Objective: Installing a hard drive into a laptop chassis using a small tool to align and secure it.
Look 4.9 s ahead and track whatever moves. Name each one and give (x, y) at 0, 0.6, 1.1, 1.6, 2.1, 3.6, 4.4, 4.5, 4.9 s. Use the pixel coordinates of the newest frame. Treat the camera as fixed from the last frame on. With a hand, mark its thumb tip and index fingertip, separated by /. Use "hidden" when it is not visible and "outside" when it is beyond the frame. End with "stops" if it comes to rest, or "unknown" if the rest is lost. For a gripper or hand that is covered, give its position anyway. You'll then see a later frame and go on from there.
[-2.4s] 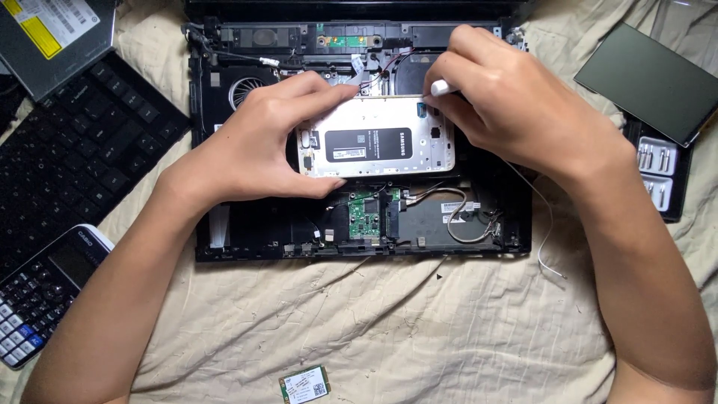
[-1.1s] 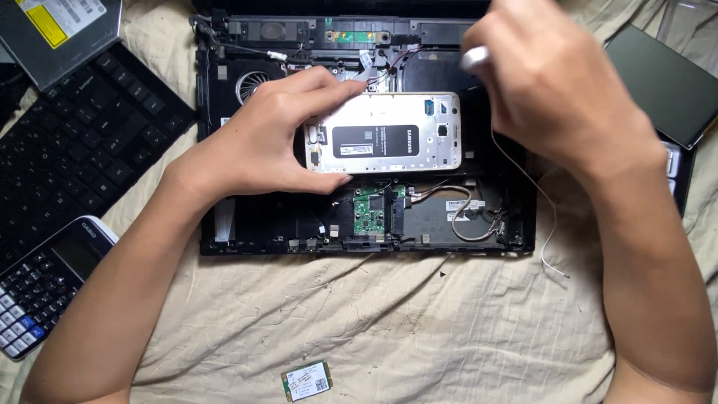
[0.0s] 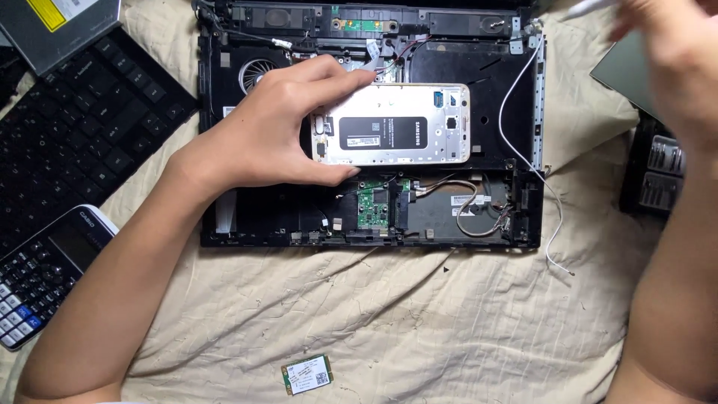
silver Samsung phone frame: (390, 125) (422, 132) stops
small white screwdriver: (588, 7) (481, 73) (476, 64) (476, 67) (473, 62) (471, 60) (445, 87) stops
left hand: (353, 168)/(377, 71) (384, 176)/(405, 72) (380, 177)/(399, 88) (382, 177)/(402, 94) (379, 178)/(401, 94) (392, 174)/(407, 84) (391, 174)/(405, 91) stops
right hand: (600, 6)/(596, 44) (433, 67)/(470, 79) (436, 51)/(470, 68) (429, 55)/(459, 61) (439, 42)/(444, 49) (444, 43)/(453, 45) (448, 44)/(450, 40) (446, 40)/(451, 41) (454, 46)/(452, 39)

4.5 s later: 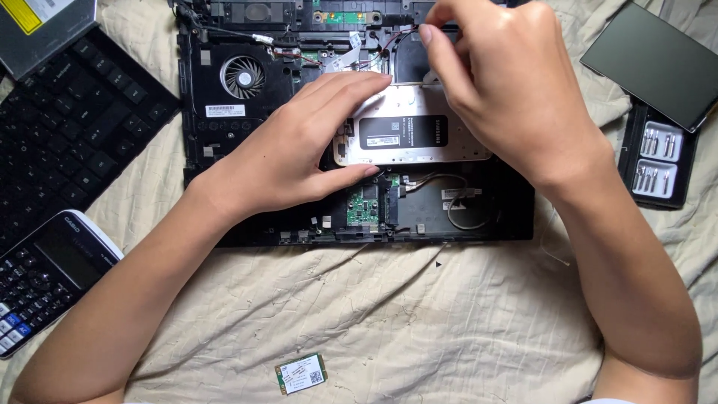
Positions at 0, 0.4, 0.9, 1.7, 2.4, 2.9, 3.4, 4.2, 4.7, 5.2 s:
small white screwdriver: (432, 76) (432, 78) (431, 77) hidden hidden hidden hidden (467, 63) (472, 69) (467, 57)
right hand: (429, 28)/(434, 29) (438, 34)/(436, 27) (434, 32)/(435, 34) (427, 45)/(409, 11) (416, 46)/(439, 32) (437, 48)/(439, 28) (443, 58)/(436, 32) (429, 64)/(437, 33) (441, 65)/(436, 42) (434, 60)/(439, 44)

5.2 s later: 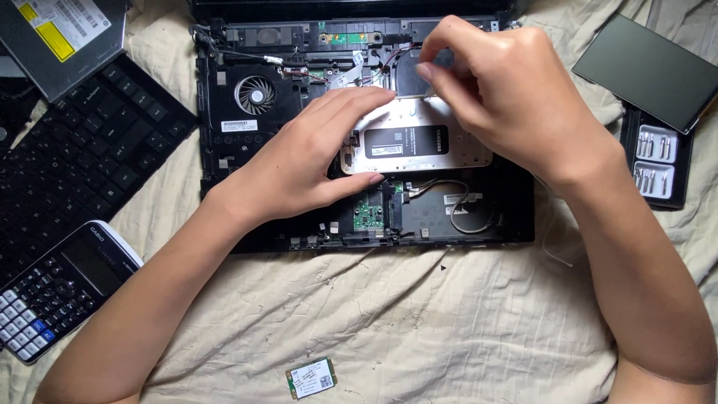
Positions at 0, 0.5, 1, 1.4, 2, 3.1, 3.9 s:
small white screwdriver: (458, 70) (457, 64) (441, 83) (431, 94) hidden hidden hidden
right hand: (427, 73)/(431, 59) (429, 67)/(431, 51) (474, 15)/(451, 43) (440, 88)/(439, 88) (426, 82)/(437, 96) (446, 82)/(442, 91) (431, 82)/(439, 97)

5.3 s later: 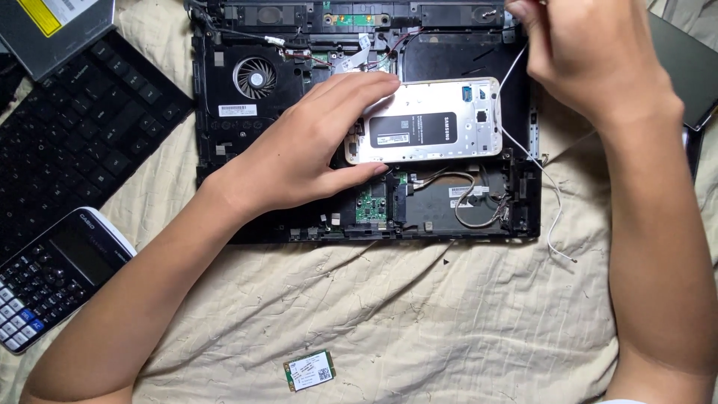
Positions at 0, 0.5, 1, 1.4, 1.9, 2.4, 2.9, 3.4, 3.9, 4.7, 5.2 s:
silver Samsung phone frame: (423, 121) (423, 122) (425, 122) (422, 126) (423, 126) (421, 125) (417, 126) (415, 127) (414, 128) (407, 129) (409, 133)
small white screwdriver: hidden hidden (554, 14) (452, 72) (446, 74) (450, 72) (445, 87) (442, 102) hidden hidden hidden
left hand: (387, 169)/(396, 85) (386, 167)/(397, 87) (388, 168)/(399, 86) (389, 166)/(404, 105) (389, 166)/(406, 112) (390, 167)/(403, 83) (390, 168)/(400, 82) (388, 169)/(401, 84) (391, 167)/(399, 87) (393, 169)/(406, 89) (385, 170)/(395, 91)

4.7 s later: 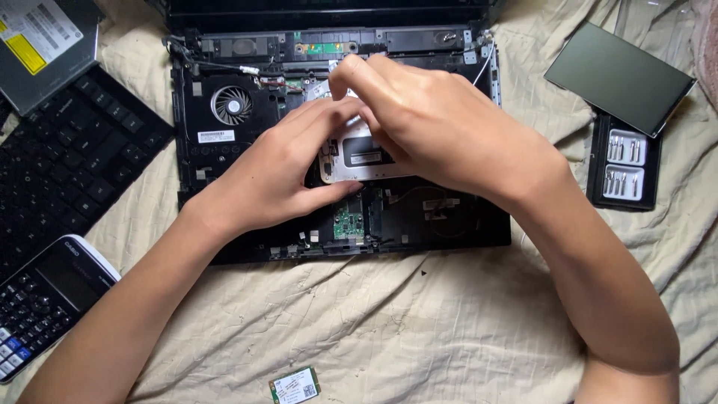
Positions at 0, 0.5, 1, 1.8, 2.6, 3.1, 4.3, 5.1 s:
silver Samsung phone frame: (372, 148) (377, 151) (378, 147) (378, 149) (375, 150) (380, 149) (384, 143) (387, 140)
left hand: (363, 186)/(369, 111) (357, 186)/(360, 113) (360, 184)/(366, 107) (360, 184)/(376, 127) (361, 184)/(377, 126) (363, 178)/(378, 124) (365, 176)/(375, 121) (360, 176)/(364, 107)
right hand: (378, 125)/(353, 98) (372, 124)/(362, 99) (390, 110)/(377, 97) (370, 116)/(387, 102) (388, 121)/(368, 95) (377, 103)/(393, 90) (378, 97)/(386, 86) (390, 111)/(394, 105)

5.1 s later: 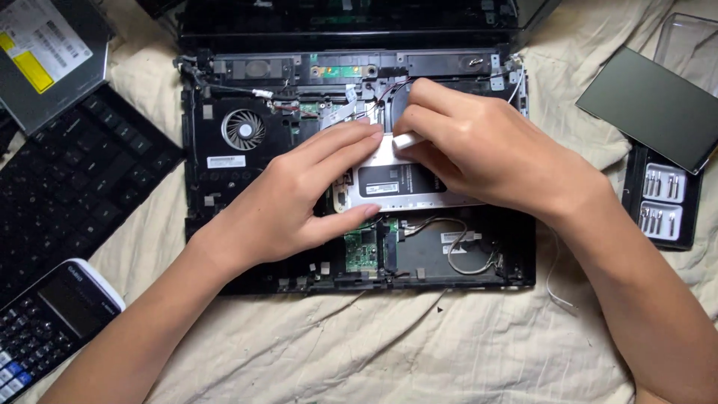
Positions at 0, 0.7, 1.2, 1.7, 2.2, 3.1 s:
small white screwdriver: (408, 139) (383, 154) (420, 119) (397, 153) (382, 156) (505, 41)
right hand: (408, 141)/(413, 135) (405, 131)/(408, 148) (446, 120)/(434, 115) (422, 137)/(410, 143) (397, 137)/(403, 148) (509, 37)/(502, 40)

